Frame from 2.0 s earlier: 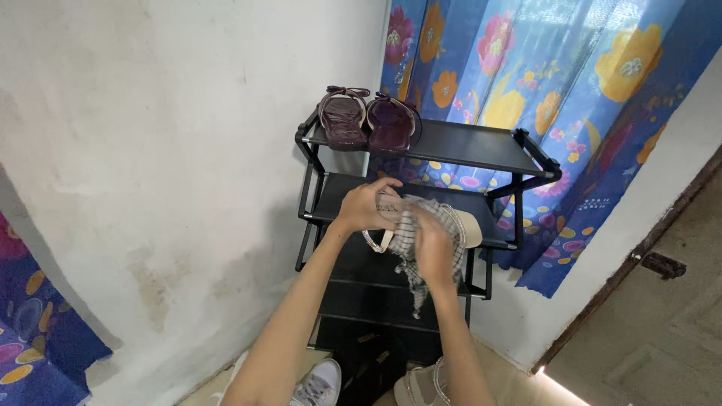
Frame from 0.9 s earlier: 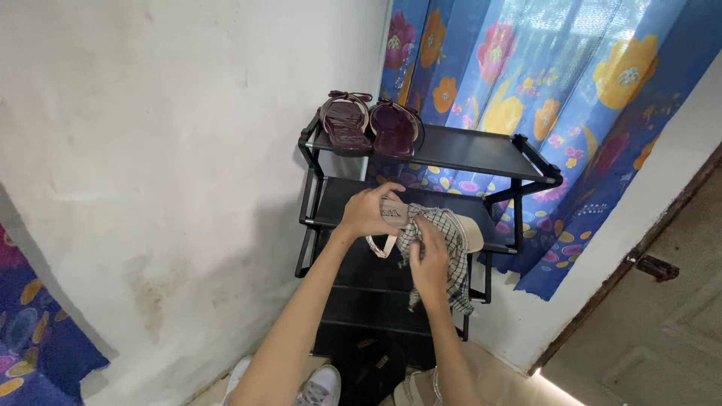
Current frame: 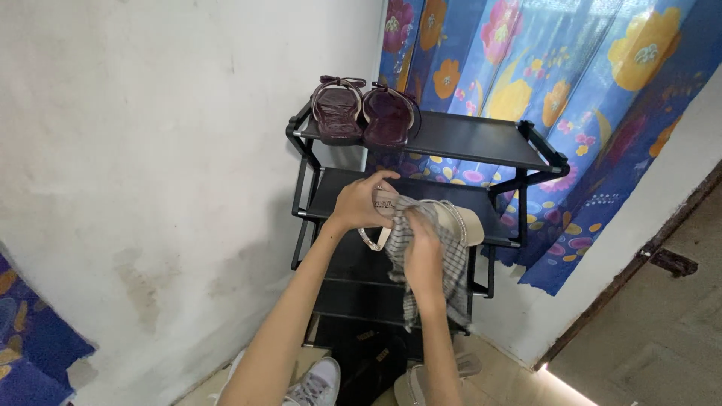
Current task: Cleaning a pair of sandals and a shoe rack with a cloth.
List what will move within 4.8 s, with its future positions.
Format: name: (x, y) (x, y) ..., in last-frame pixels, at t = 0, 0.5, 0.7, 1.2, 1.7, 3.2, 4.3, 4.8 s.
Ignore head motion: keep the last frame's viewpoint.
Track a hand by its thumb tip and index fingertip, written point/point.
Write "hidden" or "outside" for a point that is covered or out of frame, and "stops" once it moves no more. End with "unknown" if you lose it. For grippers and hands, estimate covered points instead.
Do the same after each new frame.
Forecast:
checkered cloth: (432, 250) (434, 244) (425, 240) (426, 239) (427, 241) (424, 235) (425, 237) (445, 246)
right hand: (419, 239)/(408, 209) (423, 242)/(414, 212) (424, 237)/(413, 211) (429, 234)/(420, 207) (424, 232)/(413, 206) (427, 221)/(412, 197) (423, 207)/(410, 190) (431, 239)/(421, 210)

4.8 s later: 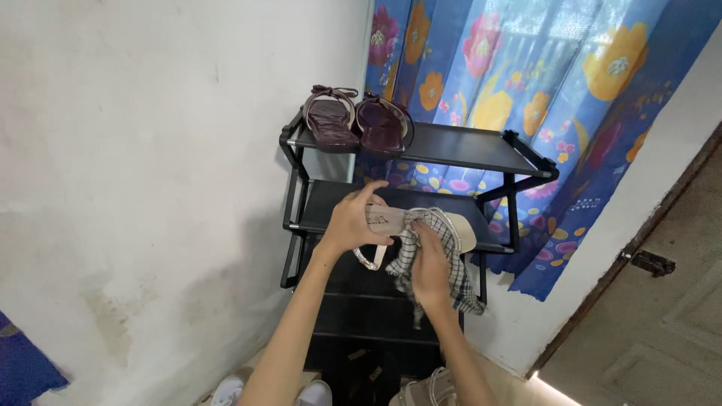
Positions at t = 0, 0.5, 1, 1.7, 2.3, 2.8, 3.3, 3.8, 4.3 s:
checkered cloth: (434, 256) (427, 252) (424, 259) (418, 253) (418, 250) (413, 245) (408, 252) (425, 264) (414, 261)
left hand: (389, 241)/(386, 182) (392, 242)/(385, 181) (391, 246)/(384, 181) (389, 245)/(388, 183) (391, 248)/(387, 184) (386, 245)/(384, 187) (382, 238)/(379, 182) (377, 253)/(378, 195) (376, 248)/(375, 183)
right hand: (420, 249)/(410, 221) (418, 241)/(411, 214) (421, 239)/(410, 217) (407, 238)/(397, 215) (415, 228)/(412, 214) (402, 246)/(384, 222) (396, 250)/(378, 222) (404, 258)/(384, 236) (394, 254)/(380, 229)

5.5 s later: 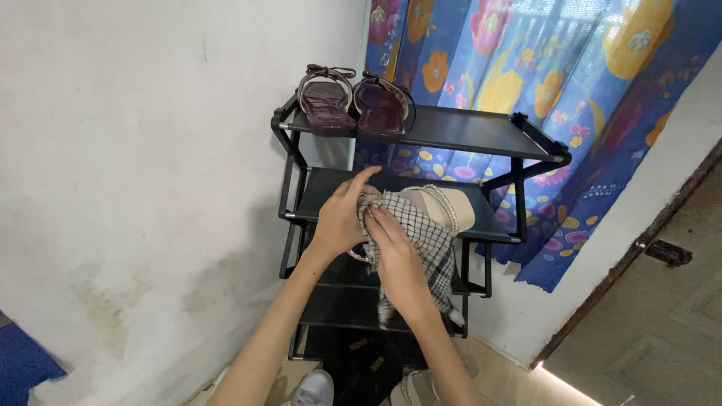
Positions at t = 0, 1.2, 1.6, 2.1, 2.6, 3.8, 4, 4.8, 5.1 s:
checkered cloth: (413, 242) (417, 245) (409, 249) (408, 243) (425, 235) (429, 245) (413, 244) (406, 241) (428, 237)
left hand: (381, 219)/(376, 166) (382, 233)/(377, 167) (370, 220)/(375, 166) (375, 231)/(375, 168) (382, 239)/(376, 168) (386, 236)/(383, 168) (381, 229)/(382, 170) (370, 216)/(375, 167) (380, 234)/(373, 168)
right hand: (392, 246)/(376, 209) (407, 251)/(394, 220) (391, 255)/(373, 221) (391, 245)/(373, 215) (414, 240)/(409, 216) (416, 233)/(410, 209) (388, 236)/(378, 213) (382, 245)/(367, 214) (418, 238)/(412, 212)

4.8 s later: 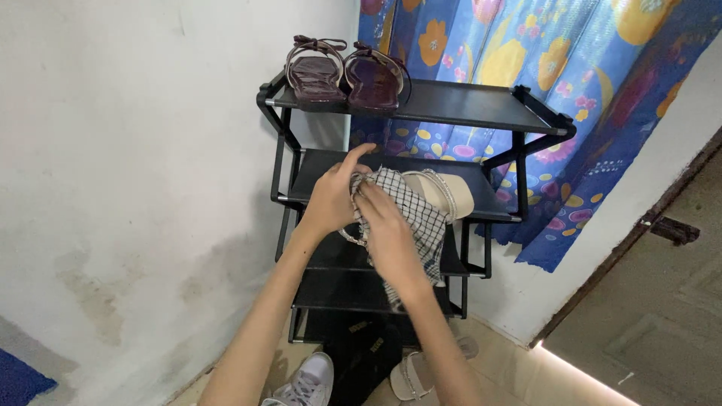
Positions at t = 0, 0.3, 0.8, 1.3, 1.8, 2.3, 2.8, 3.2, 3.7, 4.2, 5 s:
checkered cloth: (404, 220) (426, 215) (418, 222) (427, 217) (424, 220) (423, 220) (420, 222) (403, 222) (402, 219) (402, 222) (406, 229)
left hand: (367, 195)/(371, 143) (377, 213)/(369, 145) (376, 214)/(369, 146) (380, 217)/(372, 150) (378, 217)/(371, 148) (378, 215)/(371, 149) (376, 214)/(370, 148) (366, 205)/(373, 148) (368, 210)/(373, 148) (378, 214)/(372, 150) (383, 213)/(371, 151)
right hand: (379, 224)/(363, 193) (417, 217)/(410, 190) (413, 221)/(400, 196) (419, 218)/(411, 194) (417, 217)/(406, 193) (417, 224)/(404, 192) (417, 224)/(402, 191) (390, 224)/(373, 195) (391, 223)/(375, 194) (402, 214)/(409, 190) (389, 213)/(395, 189)

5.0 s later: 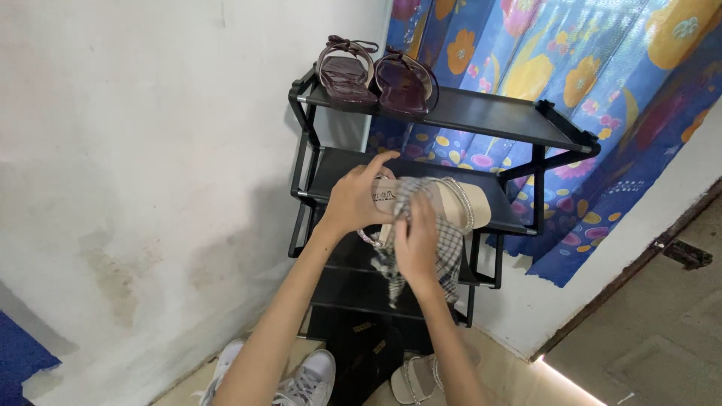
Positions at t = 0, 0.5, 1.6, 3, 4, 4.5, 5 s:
checkered cloth: (422, 233) (420, 230) (422, 239) (397, 228) (396, 225) (395, 237) (397, 239)
left hand: (402, 216)/(396, 154) (398, 220)/(396, 156) (396, 220)/(397, 157) (389, 207)/(398, 156) (396, 219)/(399, 162) (392, 213)/(399, 164) (392, 221)/(399, 166)
right hand: (406, 217)/(414, 194) (415, 233)/(418, 206) (417, 229)/(412, 195) (406, 226)/(392, 198) (413, 231)/(400, 204) (418, 239)/(399, 208) (417, 239)/(397, 210)

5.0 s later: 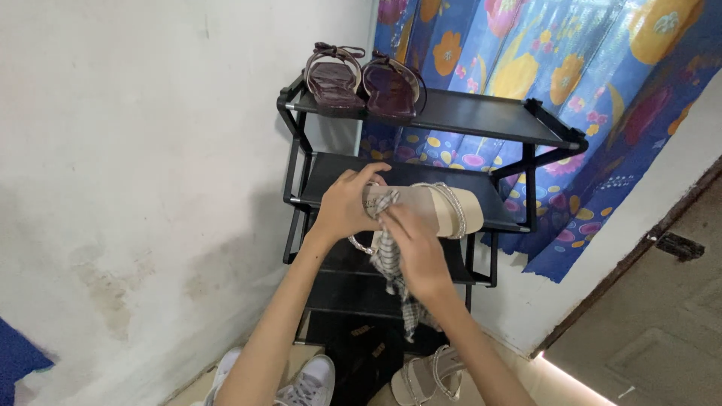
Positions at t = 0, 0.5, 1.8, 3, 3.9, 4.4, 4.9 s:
checkered cloth: (388, 241) (388, 244) (410, 216) (392, 211) (405, 218) (413, 216) (421, 211)
right hand: (408, 241)/(387, 213) (402, 238)/(380, 212) (405, 243)/(414, 215) (408, 244)/(392, 207) (416, 246)/(405, 212) (420, 238)/(410, 207) (428, 234)/(420, 204)

